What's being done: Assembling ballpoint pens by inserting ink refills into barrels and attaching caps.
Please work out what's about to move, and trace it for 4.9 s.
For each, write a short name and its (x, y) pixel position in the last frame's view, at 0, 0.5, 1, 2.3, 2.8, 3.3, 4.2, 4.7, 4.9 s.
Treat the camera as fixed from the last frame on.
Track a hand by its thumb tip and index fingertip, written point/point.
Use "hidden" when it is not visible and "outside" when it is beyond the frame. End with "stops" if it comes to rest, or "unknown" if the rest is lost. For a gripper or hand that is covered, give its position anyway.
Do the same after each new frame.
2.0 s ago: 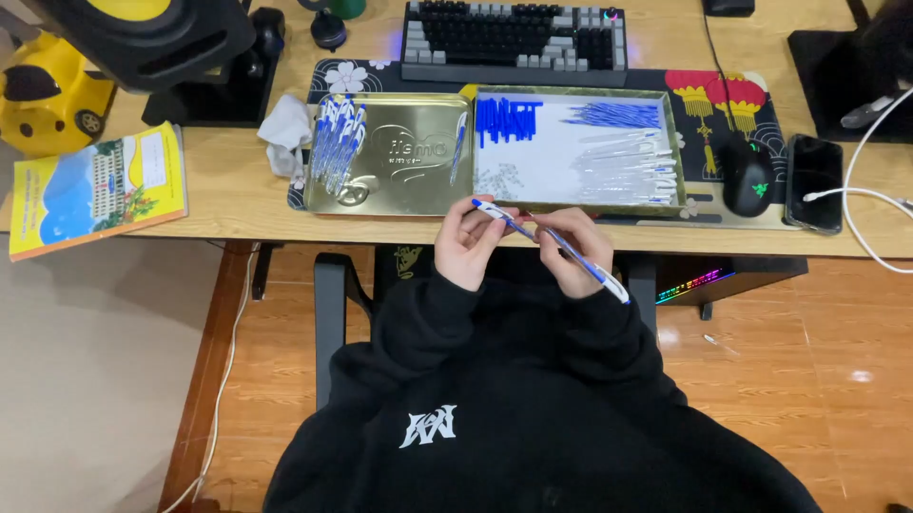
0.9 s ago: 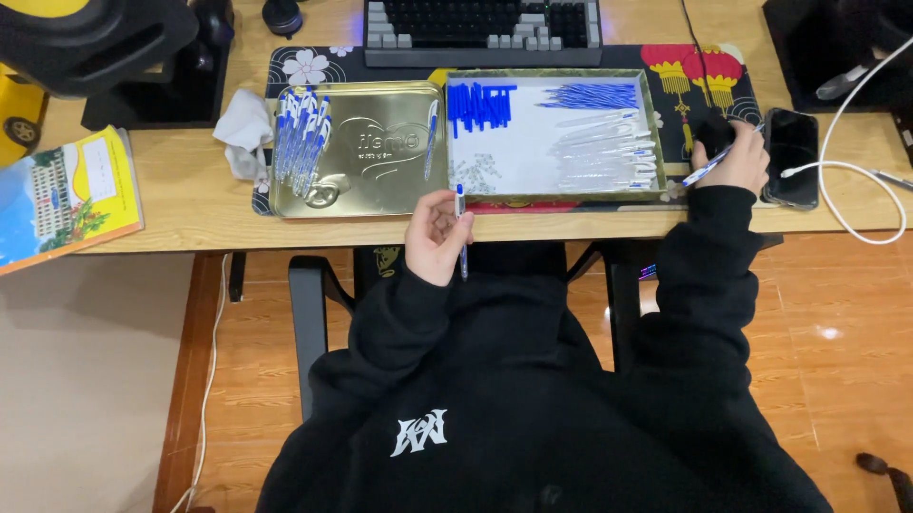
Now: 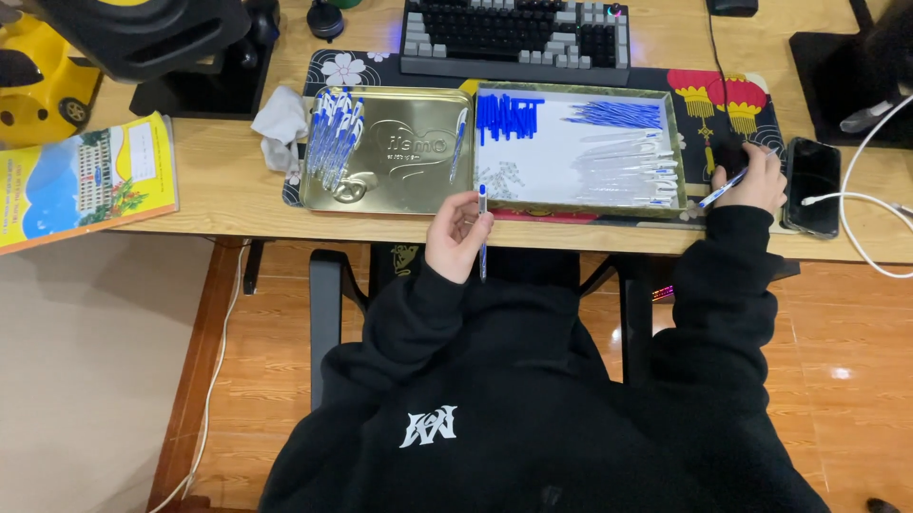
blue and white ballpoint pen: (725, 187) (696, 259) (599, 270) (598, 279) (588, 270) (645, 266) (527, 112) (511, 114) (555, 243)
clear pen with white clip: (482, 231) (513, 211) (526, 213) (531, 222) (533, 237) (509, 245) (494, 228) (476, 231) (499, 252)
blue pen plunger: hidden hidden hidden hidden (559, 234) (604, 220) (521, 107) hidden hidden
left hand: (489, 217)/(481, 196) (504, 209)/(496, 191) (525, 219)/(516, 203) (534, 228)/(527, 212) (546, 236)/(542, 221) (536, 236)/(532, 236) (515, 219)/(517, 216) (498, 215)/(512, 213) (470, 222)/(493, 222)
right hand: (722, 171)/(745, 148) (699, 213)/(638, 196) (547, 230)/(547, 218) (549, 229)/(544, 228) (553, 233)/(547, 222) (631, 215)/(610, 210) (522, 122)/(522, 107) (505, 103)/(493, 104) (512, 219)/(496, 215)

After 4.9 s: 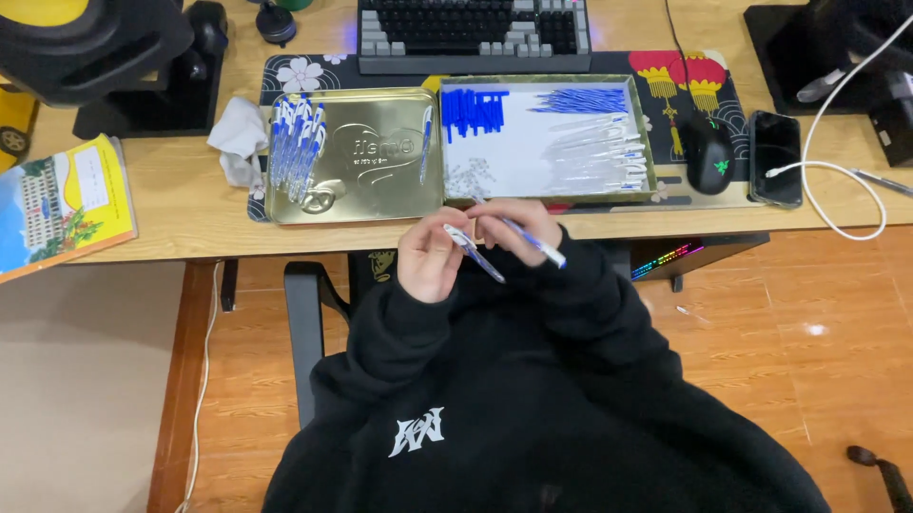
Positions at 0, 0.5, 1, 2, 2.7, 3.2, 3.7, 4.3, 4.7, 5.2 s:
blue and white ballpoint pen: (529, 238) (554, 237) (580, 189) (510, 175) (541, 178) (635, 131) (636, 146) (621, 149) (621, 147) (629, 157)
clear pen with white clip: (474, 252) (532, 203) (558, 147) (461, 166) (492, 161) (604, 117) (595, 131) (581, 133) (581, 133) hidden
thin blue ink refill: hidden hidden (511, 211) (437, 197) hidden hidden hidden hidden hidden hidden
left hand: (441, 225)/(465, 222) (498, 234)/(501, 222) (499, 233)/(502, 222) (440, 199)/(441, 194) (459, 209)/(433, 180) (411, 191)/(398, 171) (366, 189)/(346, 169) (343, 159)/(345, 148) (335, 162)/(321, 145) (319, 153)/(320, 158)
right hand: (484, 217)/(468, 215) (519, 210)/(515, 200) (541, 147)/(533, 147) (485, 171)/(492, 169) (514, 166)/(508, 157) (609, 114)/(613, 109) (613, 138)/(616, 128) (603, 135)/(598, 127) (602, 133)/(600, 123) (601, 130)/(597, 116)

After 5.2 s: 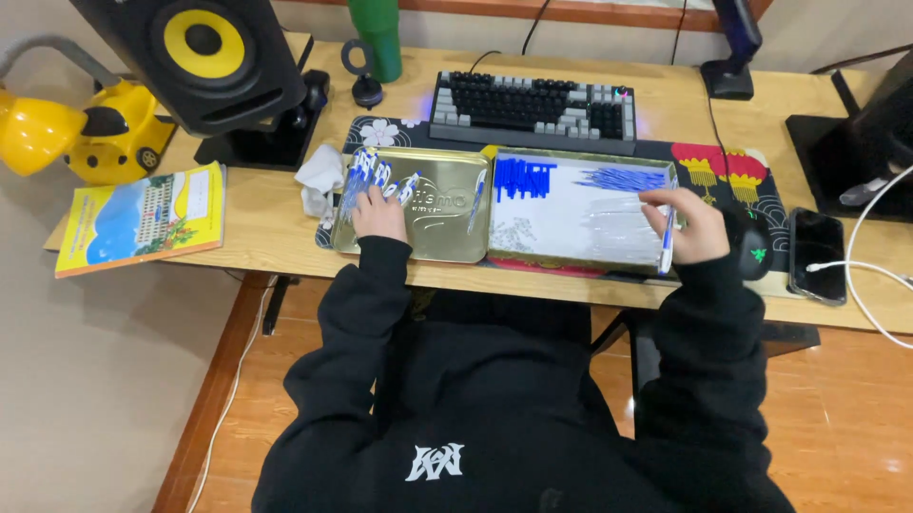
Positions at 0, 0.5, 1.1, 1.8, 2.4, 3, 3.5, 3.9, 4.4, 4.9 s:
blue and white ballpoint pen: (668, 235) (657, 285) (664, 312) (634, 308) (601, 310) (580, 313) (594, 318) (596, 316) (668, 291) (541, 180)
clear pen with white clip: (405, 192) (408, 194) (487, 250) (533, 292) (537, 277) (527, 272) (517, 286) (529, 301) (472, 271) (439, 252)
blue pen plunger: hidden hidden hidden hidden hidden hidden hidden (552, 295) (618, 242) (543, 172)
left hand: (389, 199)/(389, 204) (403, 203)/(399, 203) (497, 256)/(498, 236) (536, 285)/(532, 265) (535, 277)/(529, 264) (526, 271)/(521, 252) (536, 282)/(536, 267) (552, 299)/(551, 289) (498, 261)/(501, 258) (461, 234)/(468, 232)
right hand: (642, 209)/(640, 196) (621, 254)/(615, 243) (621, 266)/(595, 262) (586, 279)/(578, 269) (556, 285)/(546, 276) (542, 282)/(536, 274) (570, 277)/(548, 268) (559, 286)/(558, 286) (624, 245)/(637, 243) (546, 171)/(546, 168)

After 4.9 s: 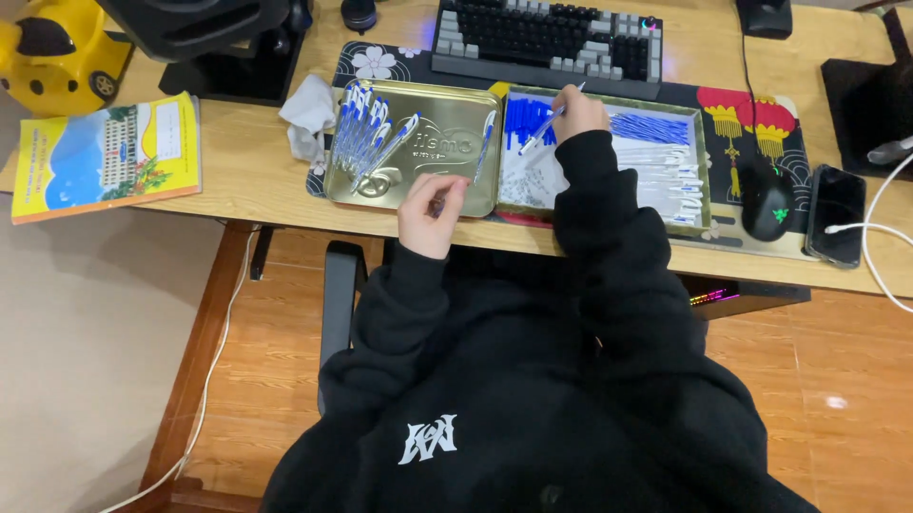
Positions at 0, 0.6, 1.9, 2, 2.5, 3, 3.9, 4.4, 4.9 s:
blue and white ballpoint pen: (548, 123) (546, 120) (602, 215) (624, 201) (621, 213) (588, 184) (653, 141) (681, 170) (669, 162)
clear pen with white clip: (437, 204) (446, 206) (580, 155) (608, 127) (571, 161) (537, 168) (626, 131) (645, 158) (636, 151)
thin blue ink refill: hidden hidden (541, 213) (549, 204) (542, 205) (517, 181) (623, 122) hidden hidden
left hand: (462, 185)/(469, 182) (468, 187)/(481, 182) (530, 227)/(536, 213) (536, 230)/(540, 216) (532, 230)/(537, 216) (513, 215)/(517, 205) (527, 217)/(538, 203) (518, 211)/(528, 198) (481, 191)/(486, 173)
right hand: (554, 113)/(554, 109) (546, 111)/(553, 106) (565, 167)/(563, 166) (588, 145)/(583, 142) (554, 179)/(563, 171) (549, 180)/(553, 170) (653, 140)/(644, 133) (662, 153)/(661, 145) (668, 157)/(652, 147)

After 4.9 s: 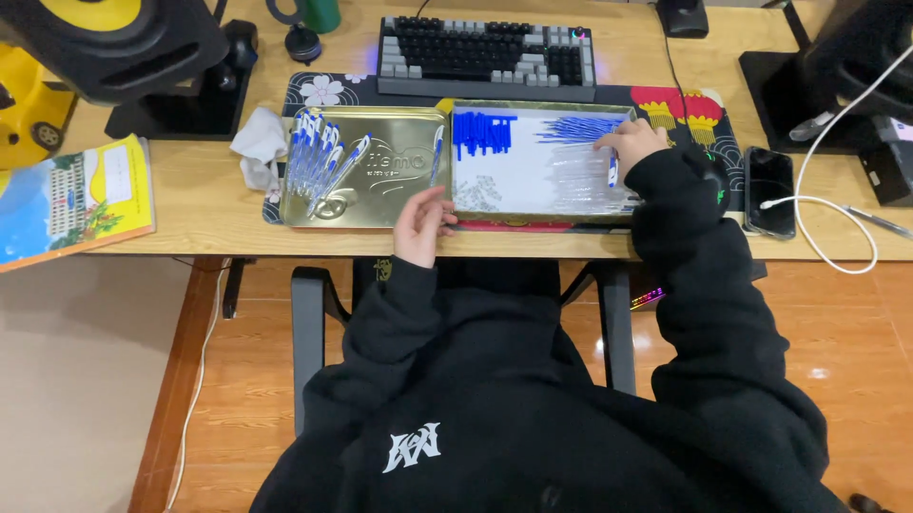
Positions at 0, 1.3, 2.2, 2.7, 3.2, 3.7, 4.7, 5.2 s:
blue and white ballpoint pen: (613, 161) (608, 232) (599, 240) (576, 257) (580, 279) (527, 276) (542, 284) (605, 232)
clear pen with white clip: (340, 172) (363, 173) (378, 177) (504, 241) (504, 240) (465, 231) (497, 257) (457, 247)
blue and white ballpoint pen: hidden (313, 208) (319, 205) (330, 198) stops
blue pen plunger: hidden hidden hidden hidden hidden hidden (511, 255) (560, 201)
left hand: (436, 206)/(438, 188) (366, 188)/(362, 182) (383, 180)/(375, 175) (494, 243)/(497, 234) (498, 241)/(500, 223) (460, 223)/(456, 210) (506, 256)/(500, 245) (476, 236)/(475, 230)
right hand: (612, 156)/(597, 149) (584, 201)/(568, 205) (570, 206)/(555, 213) (536, 232)/(528, 223) (552, 238)/(512, 228) (487, 248)/(489, 236) (505, 253)/(506, 243) (570, 188)/(572, 191)

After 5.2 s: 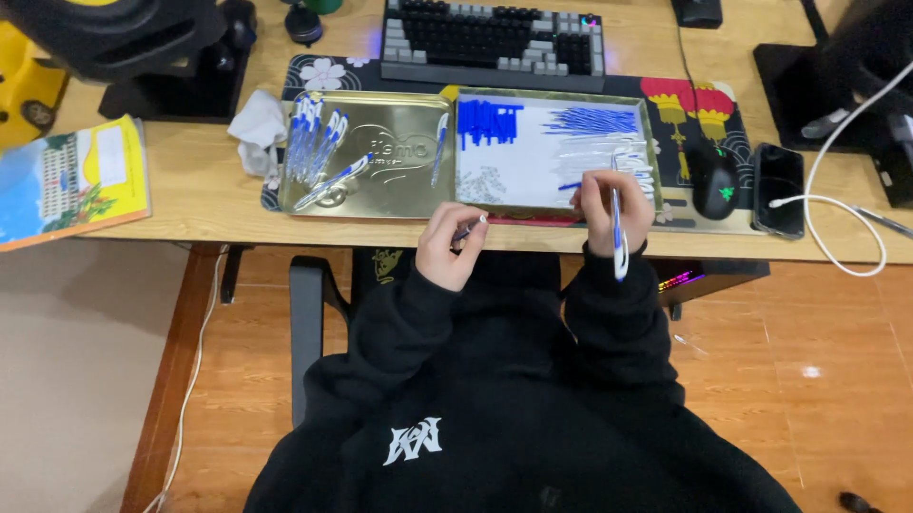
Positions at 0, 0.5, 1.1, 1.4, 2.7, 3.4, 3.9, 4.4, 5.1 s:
blue and white ballpoint pen: (618, 221) (523, 145) (534, 144) (548, 243) (610, 173) (578, 191) (539, 173) (539, 207) (626, 168)
clear pen with white clip: (465, 232) (459, 220) (470, 248) (497, 235) (590, 107) (560, 118) (500, 155) (484, 176) (593, 138)
blue pen plunger: (572, 187) (510, 116) hidden hidden hidden hidden hidden hidden hidden
thin blue ink refill: hidden hidden hidden hidden (511, 184) (510, 193) (460, 169) (481, 192) (593, 128)
left hand: (484, 222)/(483, 215) (478, 212)/(478, 202) (472, 207)/(478, 196) (458, 204)/(463, 196) (497, 221)/(498, 212) (496, 222)/(497, 215) (458, 196)/(459, 191) (486, 210)/(492, 209) (469, 209)/(473, 186)
right hand: (583, 173)/(585, 177) (509, 116)/(508, 115) (496, 119)/(495, 115) (497, 212)/(479, 206) (564, 138)/(558, 141) (528, 151)/(529, 153) (511, 178)/(515, 177) (479, 190)/(474, 181) (609, 142)/(608, 134)

